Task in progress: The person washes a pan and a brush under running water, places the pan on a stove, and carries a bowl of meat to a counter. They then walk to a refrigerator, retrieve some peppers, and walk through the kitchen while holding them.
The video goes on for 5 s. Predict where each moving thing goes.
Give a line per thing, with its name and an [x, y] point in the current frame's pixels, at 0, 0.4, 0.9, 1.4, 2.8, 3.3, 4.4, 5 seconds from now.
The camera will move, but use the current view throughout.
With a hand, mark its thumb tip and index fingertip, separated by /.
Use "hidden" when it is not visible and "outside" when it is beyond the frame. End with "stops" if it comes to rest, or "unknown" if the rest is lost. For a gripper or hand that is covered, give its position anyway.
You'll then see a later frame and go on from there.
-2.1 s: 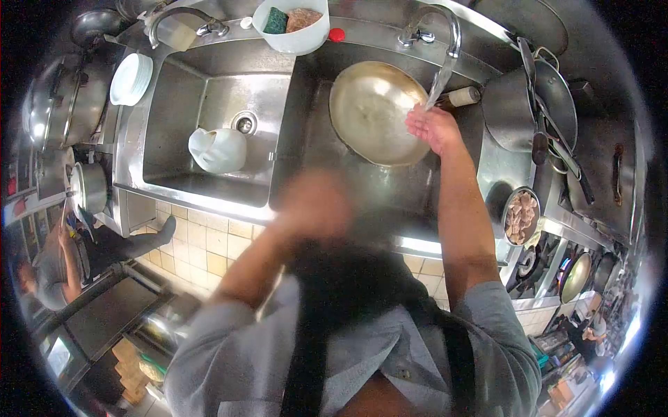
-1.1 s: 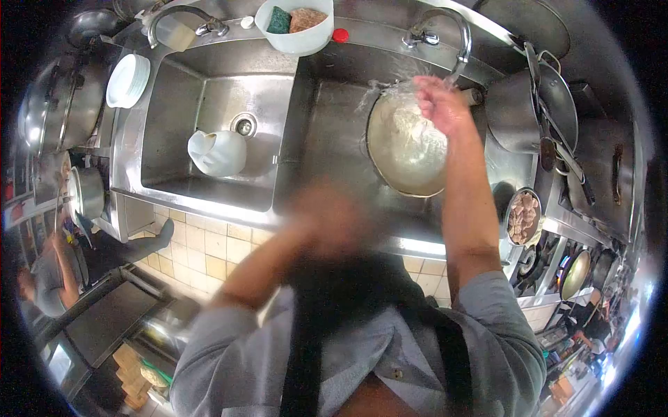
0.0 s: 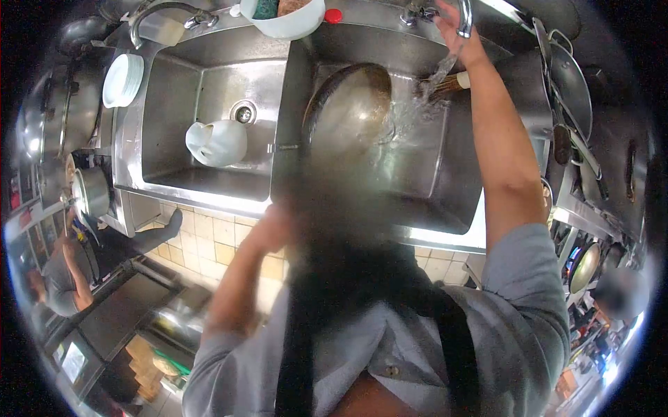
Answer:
large frying pan with black handle: [349, 118] [337, 132] [360, 124] [414, 141] [554, 269] stops
steel bowl of meat chunks: [547, 198] [547, 198] [547, 198] [542, 222] [482, 339] [491, 335] [501, 270] [458, 356]
chrome faucet handle: [430, 14] [428, 21] [451, 31] [451, 31] [451, 31] [451, 31] hidden hidden
left hand: [312, 224]/[307, 208] [286, 230]/[277, 214] [293, 203]/[287, 184] [340, 231]/[334, 214] [516, 251]/[533, 231] [518, 233]/[530, 214] [457, 203]/[456, 189] [441, 293]/[444, 289]
right hand: [438, 15]/[434, 6] [425, 2]/[424, 12] [468, 193]/[472, 184] [530, 221]/[526, 219] [459, 343]/[458, 343] [475, 342]/[476, 341] [489, 264]/[489, 270] [430, 324]/[433, 321]

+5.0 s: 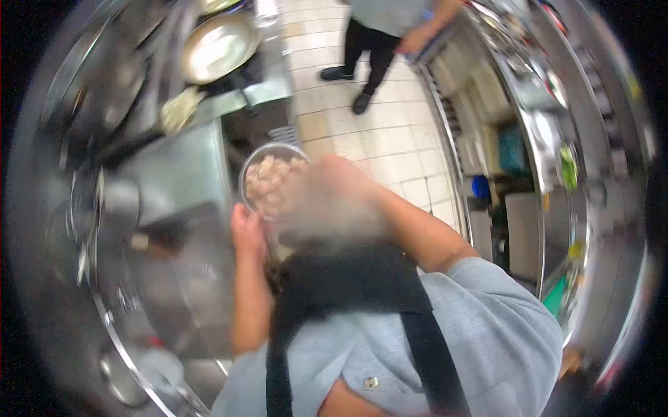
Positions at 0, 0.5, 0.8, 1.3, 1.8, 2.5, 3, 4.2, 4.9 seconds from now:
steel bowl of meat chunks: [276, 180] [424, 154] [449, 157] [514, 209] [543, 268] [552, 296] [550, 298] [558, 318] [558, 318]
left hand: [261, 206]/[255, 205] [414, 164]/[412, 160] [446, 155]/[443, 152] [515, 195]/[515, 191] [547, 258]/[548, 256] [556, 287]/[555, 285] [556, 288]/[554, 284] [550, 251]/[547, 248] [458, 253]/[455, 246]
right hand: [317, 176]/[316, 169] [483, 234]/[481, 232] [475, 250]/[473, 250] [435, 307]/[432, 309] [462, 328]/[461, 328] [527, 313]/[524, 314] [551, 313]/[547, 313] [559, 327]/[557, 326] [550, 293]/[549, 292]

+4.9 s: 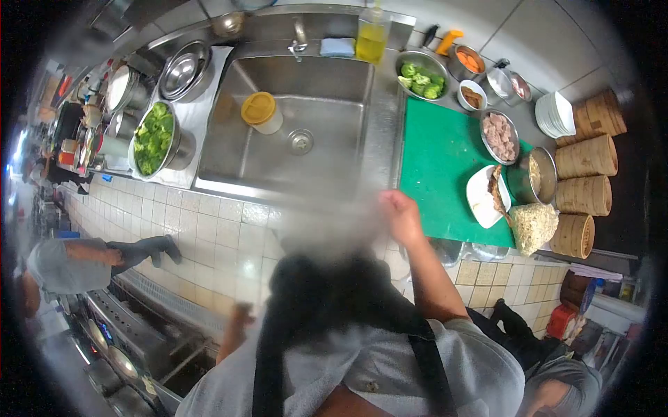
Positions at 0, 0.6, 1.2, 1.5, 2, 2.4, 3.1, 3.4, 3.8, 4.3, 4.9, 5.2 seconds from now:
small steel cup of red peppers: [518, 89] [518, 89] [518, 89] [518, 89] [518, 89] [518, 89] [523, 97] [527, 97] [523, 102] [527, 109] stops
left hand: [251, 306]/[248, 301] [218, 294]/[218, 293] [221, 295]/[221, 293] [224, 290]/[221, 285] [230, 286]/[227, 281] [260, 296]/[258, 290] [260, 307]/[258, 302] [261, 298]/[257, 292] [264, 297]/[264, 291] [283, 290]/[284, 288] [351, 321]/[348, 313] [393, 300]/[390, 293]
right hand: [380, 196]/[378, 195] [259, 195]/[260, 181] [209, 157]/[209, 149] [248, 172]/[253, 164] [393, 145]/[399, 138] [525, 102]/[531, 101] [521, 106]/[524, 105] [525, 105]/[527, 106] [537, 107]/[545, 106] [609, 255]/[614, 255] [637, 275]/[637, 274] [639, 270]/[635, 270]

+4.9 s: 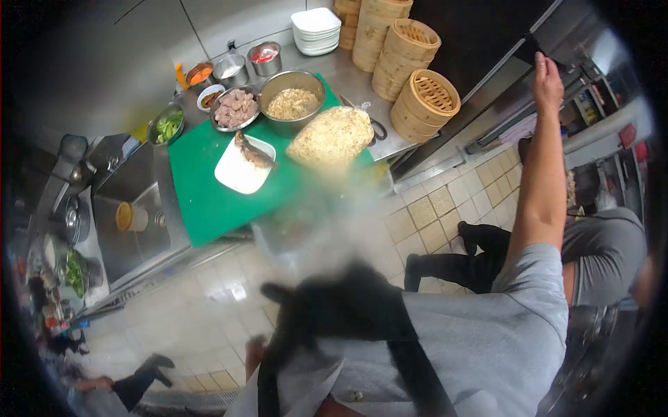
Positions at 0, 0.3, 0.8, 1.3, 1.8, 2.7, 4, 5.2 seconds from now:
black refrigerator door: [496, 94] [491, 96] [504, 125] [531, 139] [517, 153] hidden hidden hidden
left hand: [268, 337]/[264, 332] [272, 302]/[270, 297] [288, 326]/[283, 320] [308, 300]/[304, 299] [310, 307]/[304, 301] [280, 385]/[281, 384] [233, 393]/[236, 392] [134, 373]/[137, 374]
right hand: [541, 54]/[545, 55] [540, 49]/[541, 57] [587, 104]/[575, 106] [610, 167]/[601, 169] [608, 159]/[602, 156] [212, 237]/[216, 237] [109, 341]/[110, 337] [63, 344]/[64, 343]

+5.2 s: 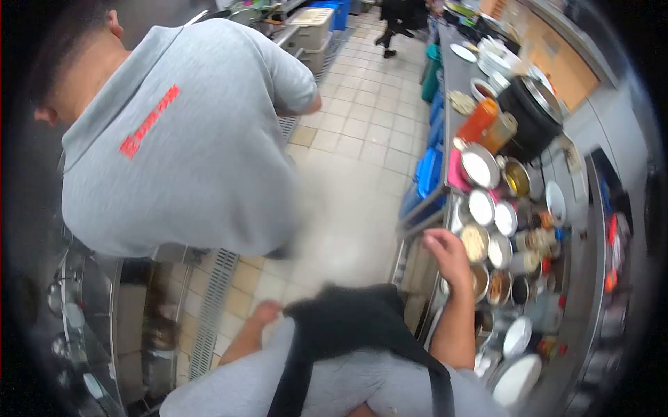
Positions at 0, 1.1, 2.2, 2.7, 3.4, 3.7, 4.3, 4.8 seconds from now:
left hand: [279, 313]/[278, 308] [164, 157]/[160, 160] [307, 59]/[305, 61] [331, 40]/[329, 43] outside [344, 13]/[344, 14] outside outside
right hand: [429, 236]/[427, 231] [399, 100]/[400, 104] [415, 72]/[417, 75] [396, 37]/[398, 40] [399, 39]/[399, 41] [398, 19]/[399, 20] [395, 10]/[396, 12] outside

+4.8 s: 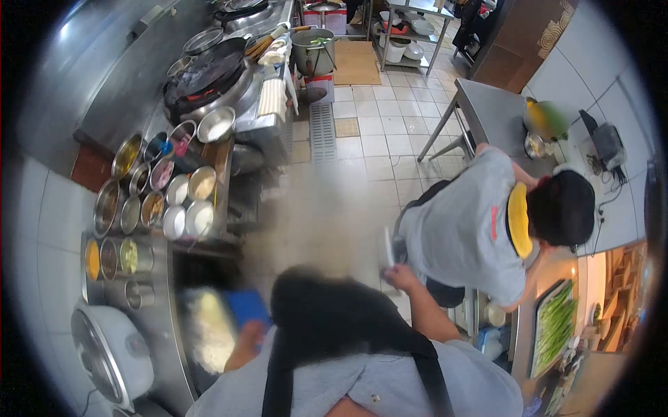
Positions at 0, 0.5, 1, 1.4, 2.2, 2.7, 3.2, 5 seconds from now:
left hand: [259, 317]/[263, 318] [277, 174]/[275, 176] [335, 114]/[331, 118] [338, 108]/[338, 108] [438, 10]/[433, 5] [454, 11]/[453, 12] [452, 7]/[451, 7] outside
right hand: [386, 270]/[389, 272] [389, 185]/[391, 189] [436, 98]/[436, 101] [458, 77]/[458, 80] [489, 56]/[488, 58] [486, 37]/[486, 39] [482, 23]/[482, 24] outside

